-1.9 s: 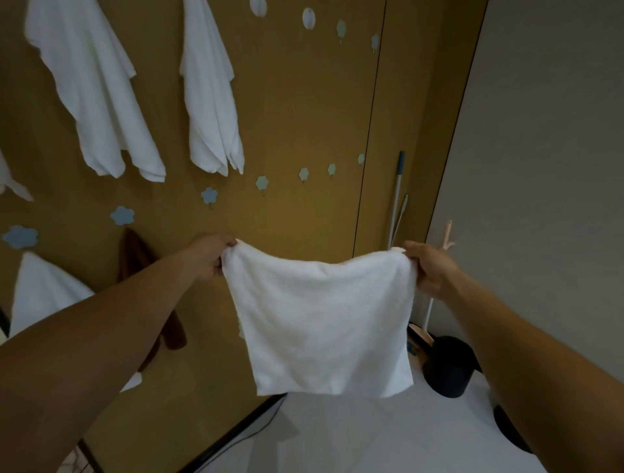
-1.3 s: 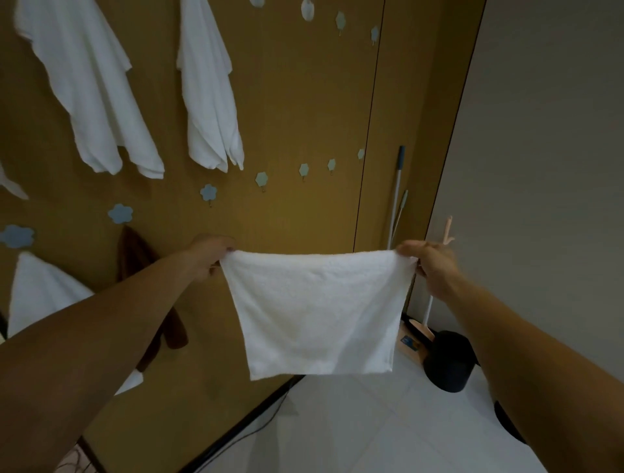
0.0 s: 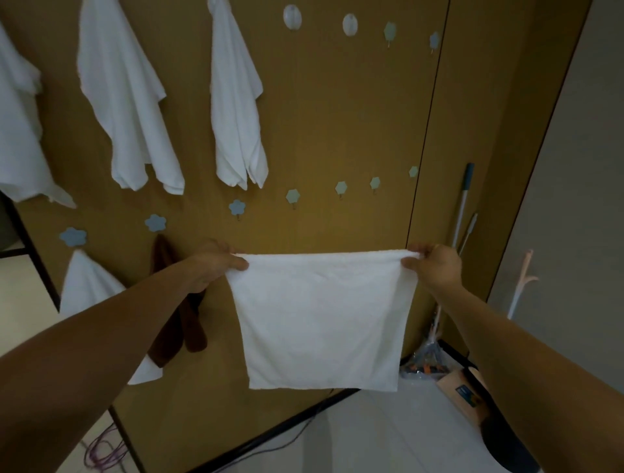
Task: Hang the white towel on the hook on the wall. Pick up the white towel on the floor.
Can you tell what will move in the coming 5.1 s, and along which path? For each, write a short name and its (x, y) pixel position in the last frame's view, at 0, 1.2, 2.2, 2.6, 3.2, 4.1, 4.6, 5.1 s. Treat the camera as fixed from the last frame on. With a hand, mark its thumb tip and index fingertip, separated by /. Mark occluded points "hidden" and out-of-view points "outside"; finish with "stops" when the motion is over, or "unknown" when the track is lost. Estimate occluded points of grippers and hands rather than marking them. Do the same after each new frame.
white towel: (322, 320) (313, 208) (294, 96) (291, 101) (304, 106) (301, 97) (306, 147) hidden
left hand: (249, 266)/(244, 257) (298, 146)/(292, 157) outside (285, 21)/outside (296, 39)/(294, 46) (297, 137)/(288, 135) (352, 282)/(348, 273) outside
right hand: (404, 258)/(410, 249) (338, 142)/(339, 141) outside (306, 16)/(309, 1) (296, 37)/(297, 40) (307, 136)/(315, 134) (374, 282)/(389, 289) outside

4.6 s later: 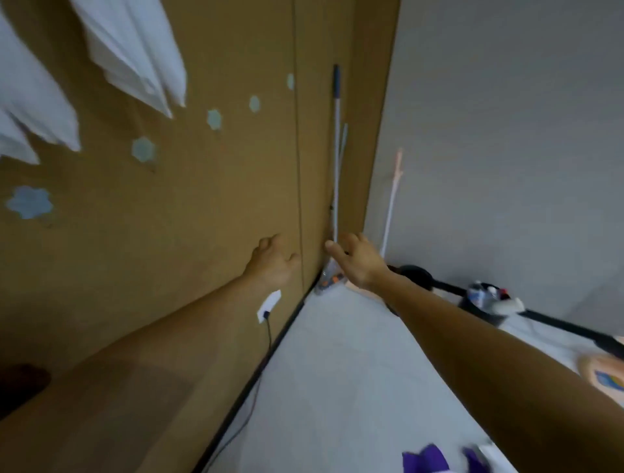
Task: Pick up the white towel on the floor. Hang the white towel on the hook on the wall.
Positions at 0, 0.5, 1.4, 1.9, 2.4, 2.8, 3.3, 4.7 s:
left hand: (297, 253)/(280, 240) (557, 444)/(530, 401) outside outside outside outside outside outside
right hand: (328, 243)/(339, 241) outside outside outside outside outside outside outside

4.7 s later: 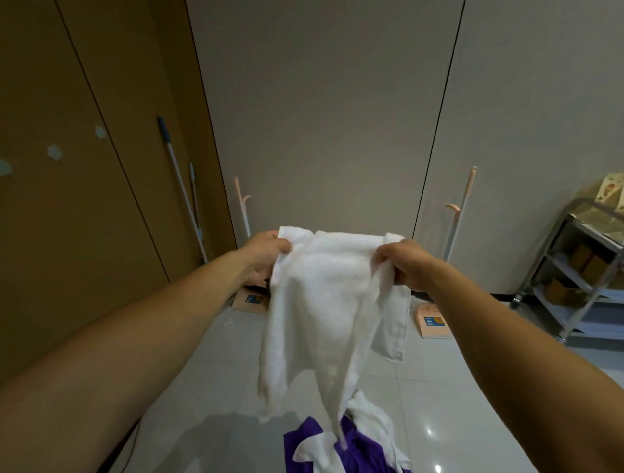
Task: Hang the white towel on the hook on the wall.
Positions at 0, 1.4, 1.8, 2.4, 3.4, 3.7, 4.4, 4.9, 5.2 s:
white towel: (330, 307) (156, 335) (77, 336) (34, 312) (39, 190) (30, 150) outside outside outside
left hand: (292, 252)/(298, 243) (44, 287)/(57, 287) outside outside outside outside outside outside outside
right hand: (376, 263)/(375, 257) (250, 243)/(250, 240) (171, 253)/(171, 251) (108, 226)/(123, 230) (35, 114)/(51, 122) (3, 81)/(10, 83) outside outside outside

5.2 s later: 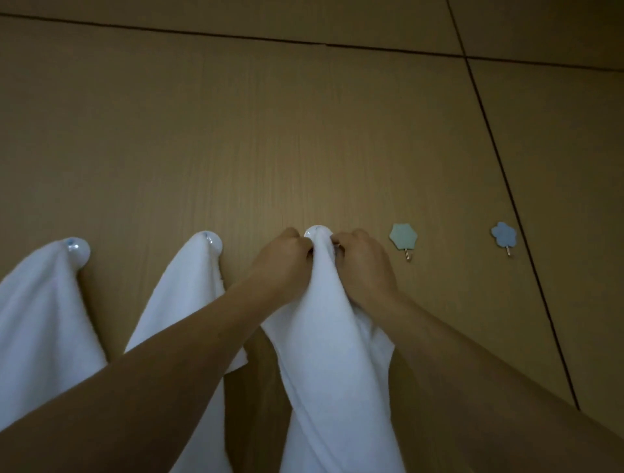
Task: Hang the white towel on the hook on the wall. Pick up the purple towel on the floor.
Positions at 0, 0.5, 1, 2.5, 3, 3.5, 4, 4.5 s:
white towel: (333, 361) (320, 382) (325, 379) hidden hidden hidden hidden hidden
left hand: (313, 246)/(307, 263) (330, 282)/(313, 280) (332, 350)/(319, 352) unknown
right hand: (331, 249)/(332, 262) (328, 294)/(327, 298) (365, 353)/(356, 351) unknown

